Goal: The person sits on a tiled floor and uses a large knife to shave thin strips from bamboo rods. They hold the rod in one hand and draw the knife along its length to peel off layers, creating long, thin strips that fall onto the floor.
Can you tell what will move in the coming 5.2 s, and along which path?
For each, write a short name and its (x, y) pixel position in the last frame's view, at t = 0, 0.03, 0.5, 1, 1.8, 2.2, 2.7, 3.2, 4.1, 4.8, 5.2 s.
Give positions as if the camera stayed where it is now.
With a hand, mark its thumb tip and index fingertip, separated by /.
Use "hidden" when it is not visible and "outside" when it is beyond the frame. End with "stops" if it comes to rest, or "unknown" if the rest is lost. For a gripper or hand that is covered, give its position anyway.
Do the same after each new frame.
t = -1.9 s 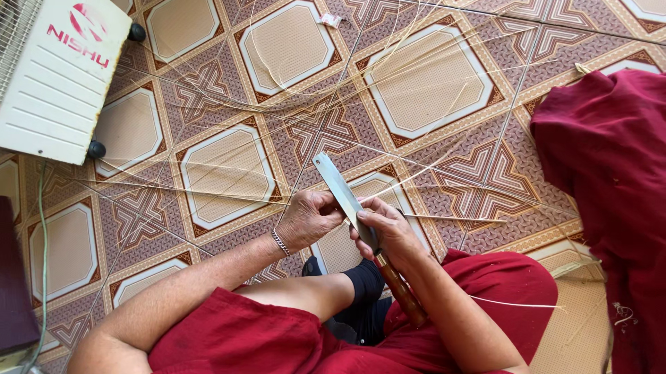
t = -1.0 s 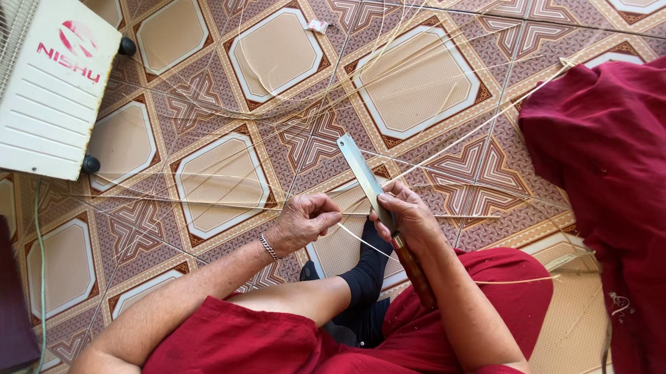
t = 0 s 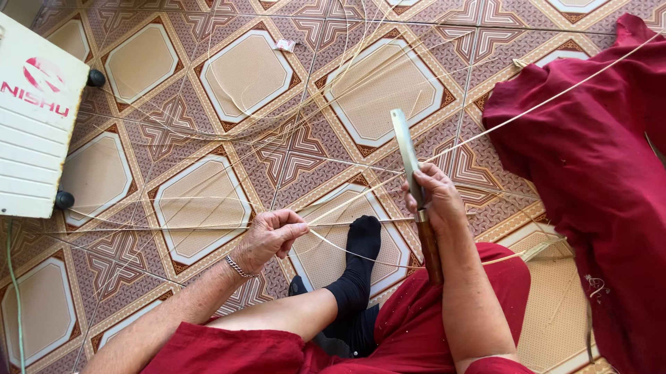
large knife with wooden handle: (417, 197) (419, 197) (346, 243) (427, 195) (342, 250) (356, 237) (382, 222) (398, 207) (384, 214) (334, 256) (340, 252)
long thin bamboo strip: (380, 185) (379, 185) (349, 196) (367, 192) (347, 205) (354, 198) (351, 203) (350, 204) (338, 205) (328, 219) (330, 218)
left hand: (304, 228)/(304, 231) (303, 227)/(304, 231) (314, 226)/(321, 223) (307, 234)/(306, 241) (317, 231)/(325, 229) (317, 232)/(322, 235) (312, 232)/(317, 236) (308, 232)/(314, 235) (308, 231)/(309, 236) (310, 237)/(312, 236) (315, 233)/(317, 231)
right hand: (418, 171)/(416, 169) (419, 170)/(416, 167) (340, 219)/(333, 214) (427, 168)/(423, 157) (333, 227)/(331, 225) (347, 215)/(345, 212) (374, 194)/(374, 193) (396, 181)/(395, 178) (380, 188)/(376, 175) (325, 233)/(321, 229) (330, 230)/(327, 225)

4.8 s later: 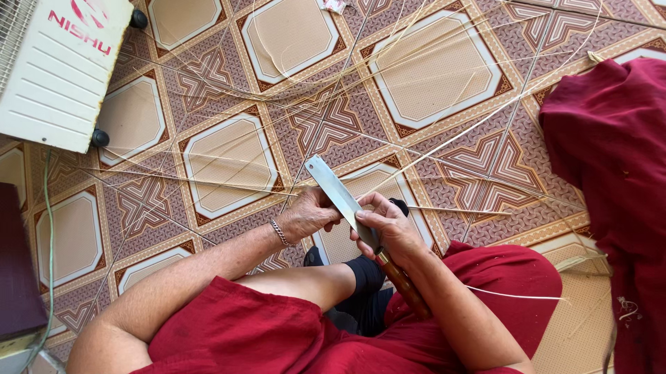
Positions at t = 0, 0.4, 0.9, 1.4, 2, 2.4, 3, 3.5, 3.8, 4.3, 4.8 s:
large knife with wooden handle: (367, 235) (373, 232) (390, 219) (412, 207) (448, 190) (467, 185) (429, 197) (438, 205) (426, 205) (493, 183) (499, 183)
long thin bamboo strip: (364, 196) (367, 195) (363, 197) (369, 193) (377, 187) (378, 192) (438, 164) (451, 159) (467, 139) outside (367, 78)
left hand: (343, 211)/(344, 211) (349, 208)/(351, 207) (347, 209)/(346, 214) (343, 210)/(341, 215) (336, 205)/(336, 209) (330, 215)/(329, 221) (355, 210)/(336, 183) (365, 220)/(392, 213) (256, 115)/(268, 100) (203, 78)/(213, 74) (360, 46)/(363, 27)
right hand: (361, 210)/(357, 205) (367, 207)/(363, 202) (386, 193)/(385, 189) (411, 180)/(410, 174) (452, 163)/(453, 157) (477, 159)/(477, 149) (432, 171)/(430, 158) (443, 177)/(430, 161) (428, 181)/(414, 162) (508, 156)/(496, 145) (520, 159)/(511, 147)

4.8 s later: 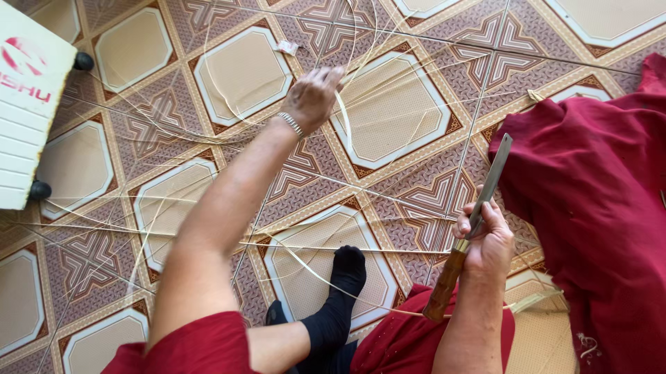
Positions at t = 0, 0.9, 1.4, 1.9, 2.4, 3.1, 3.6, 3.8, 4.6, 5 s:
large knife with wooden handle: (470, 226) (470, 219) (404, 235) (435, 244) (418, 250) (386, 257) (458, 232) (413, 244) (397, 240) (423, 232)
long thin bamboo strip: hidden (381, 177) (431, 176) (430, 200) (420, 200) (437, 201) (438, 200) (427, 189) (429, 195) (442, 196)
left hand: (337, 85)/(340, 68) (373, 179)/(372, 179) (377, 206)/(377, 204) (333, 230)/(332, 229) (336, 236)/(343, 240) (345, 233)/(344, 233) (329, 238)/(328, 237) (331, 236)/(331, 235) (336, 238)/(336, 240) (332, 240)/(332, 243)
right hand: (490, 204)/(482, 191) (486, 196)/(481, 182) (407, 217)/(402, 188) (445, 222)/(437, 187) (424, 232)/(411, 199) (387, 236)/(378, 215) (471, 211)/(460, 183) (413, 219)/(404, 197) (398, 214)/(397, 215) (427, 207)/(424, 206)

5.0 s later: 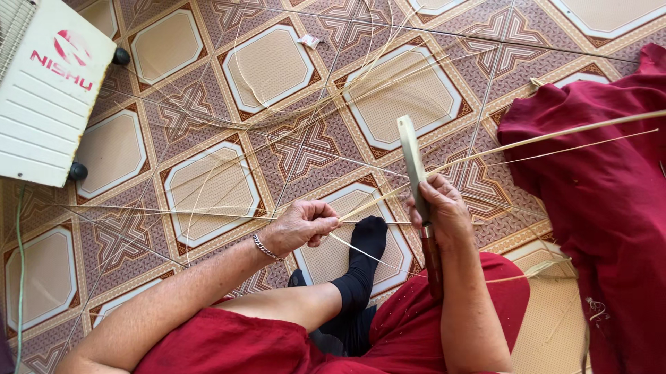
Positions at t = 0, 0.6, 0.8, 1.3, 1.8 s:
large knife with wooden handle: (423, 208) (443, 201) (399, 221) (406, 214) (380, 227)
long thin bamboo strip: (437, 170) (418, 176) (400, 175) (396, 188) (390, 182)
left hand: (337, 222)/(337, 226) (328, 226)/(336, 224) (333, 221)/(336, 206) (334, 222)/(333, 231) (333, 218)/(332, 225)
right hand: (424, 183)/(421, 184) (450, 176)/(442, 163) (393, 193)/(381, 183) (404, 187)/(401, 187) (376, 202)/(373, 199)

